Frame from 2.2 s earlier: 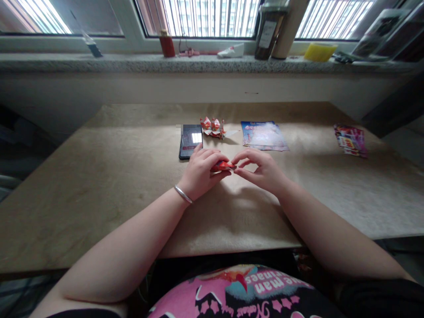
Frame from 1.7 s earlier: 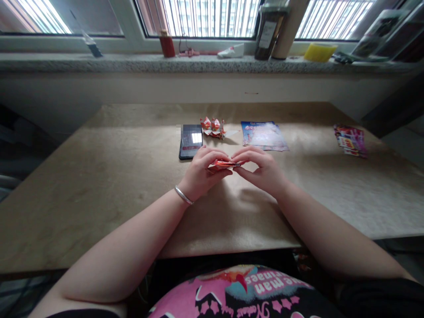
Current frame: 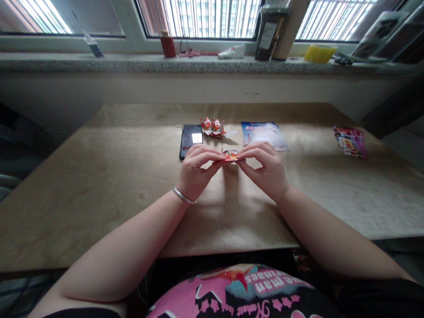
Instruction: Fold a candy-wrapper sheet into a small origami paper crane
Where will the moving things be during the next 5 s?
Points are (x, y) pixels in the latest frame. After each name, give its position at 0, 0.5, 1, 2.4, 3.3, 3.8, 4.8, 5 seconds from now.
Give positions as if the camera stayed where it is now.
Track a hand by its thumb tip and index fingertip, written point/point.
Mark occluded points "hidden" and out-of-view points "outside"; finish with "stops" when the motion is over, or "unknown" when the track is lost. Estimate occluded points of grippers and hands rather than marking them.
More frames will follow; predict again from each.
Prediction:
left hand: (227, 163)/(225, 161) (228, 165)/(227, 163) (226, 163)/(228, 164) (228, 168)/(225, 170) (228, 168)/(225, 172) (228, 167)/(225, 171) (225, 167)/(222, 171) (226, 166)/(222, 169)
right hand: (239, 161)/(238, 161) (239, 162)/(239, 163) (239, 164)/(239, 165) (233, 169)/(233, 171) (235, 169)/(231, 172) (236, 169)/(233, 169) (239, 164)/(236, 166) (241, 162)/(240, 164)

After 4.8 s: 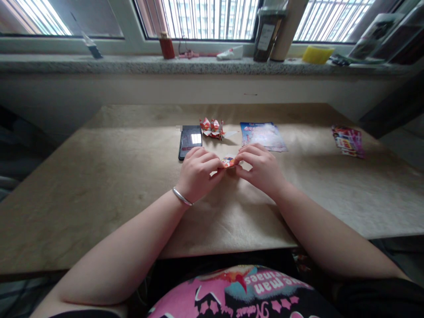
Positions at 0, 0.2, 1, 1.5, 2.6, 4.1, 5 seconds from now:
left hand: (224, 167)/(221, 172) (225, 166)/(221, 170) (224, 166)/(220, 170) (224, 167)/(219, 168) (216, 159)/(216, 159) (214, 156)/(215, 154) (215, 164)/(213, 139)
right hand: (238, 165)/(235, 167) (240, 163)/(238, 164) (238, 164)/(237, 165) (238, 163)/(236, 166) (242, 157)/(241, 159) (242, 159)/(238, 153) (239, 162)/(240, 145)

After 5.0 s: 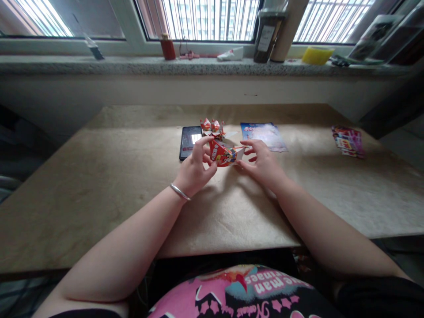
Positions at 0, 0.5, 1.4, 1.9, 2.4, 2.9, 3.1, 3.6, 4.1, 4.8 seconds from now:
red and white folded wrapper paper: (226, 155) (227, 158) (227, 165) (228, 164) (227, 165) (227, 165) (226, 167) (228, 168) (227, 169) (225, 171)
left hand: (215, 164)/(213, 139) (215, 172)/(226, 159) (226, 182)/(221, 164) (224, 173)/(220, 165) (223, 174)/(220, 167) stops
right hand: (239, 162)/(240, 145) (235, 165)/(231, 159) (236, 164)/(236, 164) (234, 165)/(238, 145) (233, 167)/(234, 154) (234, 167)/(235, 152) (234, 168)/(233, 152) (238, 171)/(235, 164) (236, 172)/(235, 165) (234, 170)/(231, 163)

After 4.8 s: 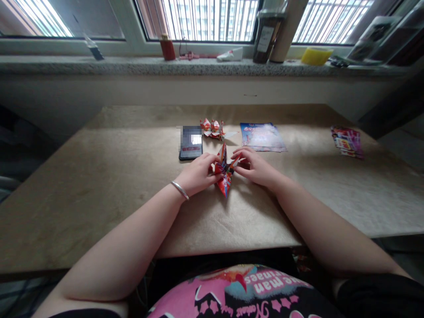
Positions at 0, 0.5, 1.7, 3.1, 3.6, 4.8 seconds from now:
red and white folded wrapper paper: (225, 170) (225, 170) (225, 158) (227, 157) (226, 156) (225, 154)
left hand: (222, 176)/(221, 167) (216, 184)/(224, 166) (226, 168)/(224, 159) (226, 161)/(225, 155) (225, 161)/(219, 156) (225, 161)/(221, 159)
right hand: (233, 170)/(231, 162) (233, 166)/(232, 160) (235, 160)/(233, 153) (235, 159)/(239, 156) (233, 157)/(238, 159) (232, 157)/(234, 158)

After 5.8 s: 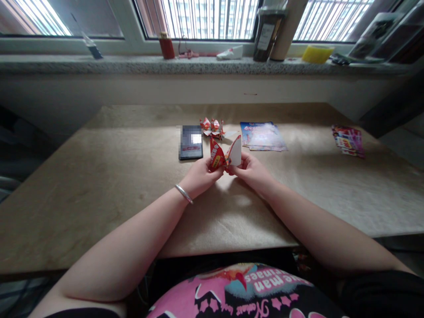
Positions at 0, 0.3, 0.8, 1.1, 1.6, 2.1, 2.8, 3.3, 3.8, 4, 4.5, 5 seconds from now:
red and white folded wrapper paper: (226, 157) (228, 157) (227, 158) (227, 156) (227, 154) (227, 160) (226, 164) (226, 167) stops
left hand: (226, 168)/(225, 168) (230, 166)/(227, 161) (228, 169)/(226, 166) (224, 165)/(221, 163) (220, 155)/(217, 153) (227, 164)/(224, 160) (227, 163)/(220, 162) (228, 163)/(222, 162) (230, 165)/(224, 165) (229, 166)/(224, 165) (225, 167)/(223, 166) (225, 169)/(224, 169)
right hand: (225, 170)/(228, 161) (225, 168)/(228, 161) (225, 171)/(228, 165) (230, 162)/(231, 158) (236, 156)/(237, 152) (229, 166)/(230, 164) (230, 165)/(235, 162) (230, 163)/(234, 164) (228, 165)/(232, 166) (230, 164)/(233, 166) (227, 166)/(231, 167) (228, 170)/(229, 171)

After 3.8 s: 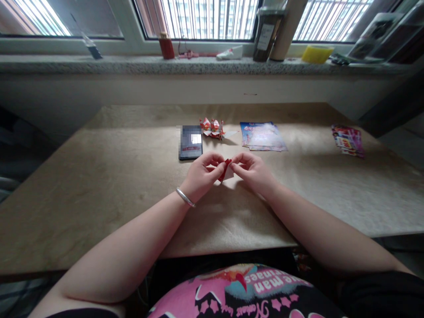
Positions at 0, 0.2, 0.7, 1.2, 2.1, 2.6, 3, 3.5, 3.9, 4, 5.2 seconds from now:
left hand: (230, 166)/(224, 166) (229, 167)/(224, 166) (225, 168)/(223, 166) (225, 169)/(225, 169) (227, 170)/(226, 167) (227, 167)/(228, 162) (227, 172)/(230, 159) (223, 172)/(228, 155) (222, 174)/(227, 172) stops
right hand: (228, 166)/(233, 167) (230, 164)/(233, 166) (227, 167)/(231, 168) (228, 171)/(229, 172) (229, 167)/(231, 166) (226, 168)/(227, 167) (227, 168)/(232, 165) (229, 166)/(236, 162) (231, 167)/(230, 165) (230, 169)/(228, 165) (232, 176)/(228, 170)

